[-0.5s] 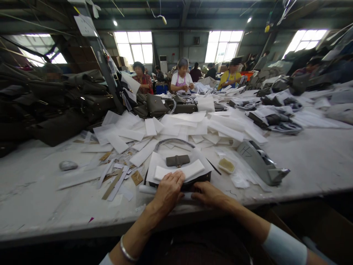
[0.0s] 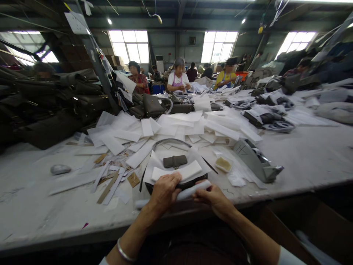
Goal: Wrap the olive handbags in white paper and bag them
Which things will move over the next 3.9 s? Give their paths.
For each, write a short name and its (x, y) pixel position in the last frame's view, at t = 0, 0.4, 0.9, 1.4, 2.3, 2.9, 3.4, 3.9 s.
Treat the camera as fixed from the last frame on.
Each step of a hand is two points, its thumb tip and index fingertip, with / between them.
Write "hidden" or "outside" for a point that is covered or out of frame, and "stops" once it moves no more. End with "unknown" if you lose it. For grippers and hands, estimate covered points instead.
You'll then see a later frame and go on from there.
olive handbag with white padding: (175, 170) (176, 171) (175, 170) (175, 168) (175, 169) (175, 162) (172, 163) (171, 163)
paper-wrapped strap roll: (174, 197) (177, 191) (153, 178) stops
left hand: (178, 189)/(182, 177) (182, 191)/(185, 175) (183, 185)/(185, 178) (168, 187)/(175, 176) (177, 186)/(180, 175) (175, 171)/(180, 164) (174, 171)/(180, 163) (170, 173)/(178, 165)
right hand: (197, 191)/(198, 187) (197, 182)/(200, 182) (192, 188)/(186, 174) (192, 186)/(183, 173) (192, 179)/(184, 174) (189, 170)/(182, 162) (183, 172)/(179, 167) (222, 173)/(222, 164)

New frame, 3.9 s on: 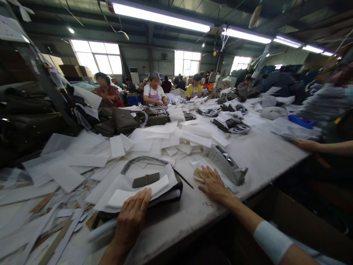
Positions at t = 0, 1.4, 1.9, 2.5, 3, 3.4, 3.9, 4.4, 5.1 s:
olive handbag with white padding: (143, 190) (138, 191) (132, 182) (133, 179) (139, 188) (152, 194) (147, 196) (145, 196) (143, 194)
paper-wrapped strap roll: (110, 227) (129, 207) (120, 195) (124, 188) (135, 203) (96, 243) stops
translucent white paper strip: (216, 175) (198, 218) (186, 200) (184, 201) (172, 226) (174, 228) (169, 167) (161, 164) (167, 192)
left hand: (142, 203)/(151, 191) (128, 206)/(137, 187) (121, 198)/(119, 185) (125, 195)/(122, 182) (135, 201)/(137, 186) (156, 216)/(162, 202) (149, 216)/(155, 201) (149, 214)/(155, 200) (146, 207)/(152, 194)
right hand: (201, 185)/(200, 174) outside (171, 182)/(171, 180) (179, 184)/(174, 177) (163, 196)/(162, 189) (191, 172)/(190, 171) (162, 170)/(165, 168) (166, 164)/(164, 157) (185, 215)/(178, 210)

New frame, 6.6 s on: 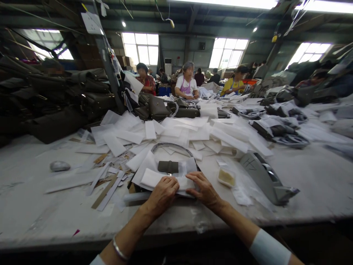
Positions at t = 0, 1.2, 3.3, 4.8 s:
translucent white paper strip: (188, 181) (189, 177) (191, 217) (192, 189)
left hand: (177, 191)/(180, 187) (182, 190)/(183, 189) (184, 190)/(190, 188) (189, 193)/(187, 195)
right hand: (187, 188)/(186, 178) (197, 167)/(197, 170) unknown

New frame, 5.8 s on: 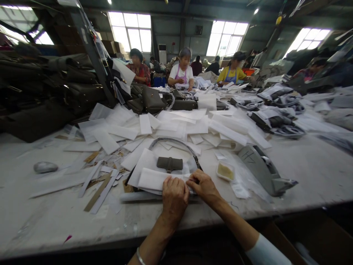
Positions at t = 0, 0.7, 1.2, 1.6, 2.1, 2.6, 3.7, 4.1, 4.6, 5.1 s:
piece of clear tape: hidden hidden hidden (280, 174) (294, 181) (291, 209) (180, 178) hidden hidden hidden
left hand: (183, 184)/(185, 189) (188, 194)/(191, 188) (187, 193)/(192, 188) (188, 193)/(192, 187) (188, 192)/(191, 187) (189, 194)/(191, 189) (189, 193)/(191, 186) (189, 193)/(190, 189) (189, 193)/(191, 188) (179, 193)/(185, 186)
right hand: (188, 181)/(191, 184) (188, 175)/(191, 175) (289, 171)/(289, 174) (281, 171)/(277, 175) (297, 177)/(295, 181) (289, 200)/(296, 210) (182, 177)/(185, 176) (185, 163)/(185, 157) (191, 164)/(188, 163) (181, 201)/(179, 183)

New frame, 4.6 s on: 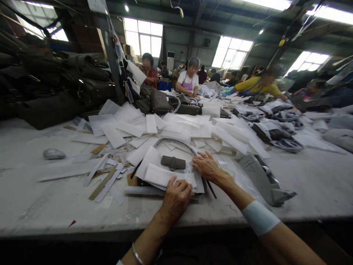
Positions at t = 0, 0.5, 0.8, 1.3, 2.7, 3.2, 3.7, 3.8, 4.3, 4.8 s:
olive handbag with white padding: (171, 173) (172, 173) (172, 169) (177, 171) (177, 171) (178, 170) (178, 172) (178, 171) (179, 167) (179, 166)
translucent white paper strip: (189, 179) (190, 177) (189, 172) (197, 170) (197, 170) (197, 170) (198, 170) (198, 171) (200, 166) (198, 166)
left hand: (192, 192)/(194, 188) (183, 191)/(189, 185) (162, 181)/(164, 172) (160, 188)/(165, 175) (158, 190)/(162, 178) (160, 190)/(168, 180) (161, 196)/(167, 184) (162, 193)/(166, 182) (162, 184)/(167, 175) (161, 178)/(168, 172)
right hand: (194, 166)/(192, 164) (184, 199)/(183, 181) (193, 184)/(187, 174) (176, 189)/(168, 178) (173, 188)/(166, 177) (172, 186)/(166, 179) (175, 188)/(167, 181) (175, 188)/(167, 179) (174, 181)/(168, 173) (170, 180)/(167, 172)

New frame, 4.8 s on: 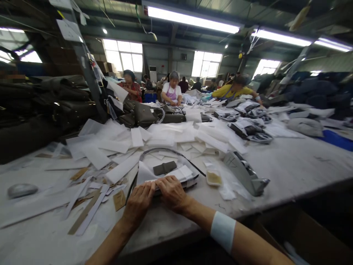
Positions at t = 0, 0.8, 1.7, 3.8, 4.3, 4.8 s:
olive handbag with white padding: (165, 176) (165, 179) (165, 186) (159, 169) (157, 169) (163, 176)
translucent white paper strip: (184, 172) (184, 176) (181, 185) (166, 161) (166, 158) (177, 167)
translucent white paper strip: (225, 185) (230, 181) (149, 220) (133, 187) (135, 191) (148, 204)
left hand: (148, 192)/(156, 184) (145, 200)/(154, 188) (146, 202)/(151, 193) (136, 199)/(130, 188) (134, 201)/(130, 188) (138, 207)/(145, 186)
right hand: (159, 192)/(155, 185) (238, 187)/(237, 190) (154, 190)/(154, 191) unknown

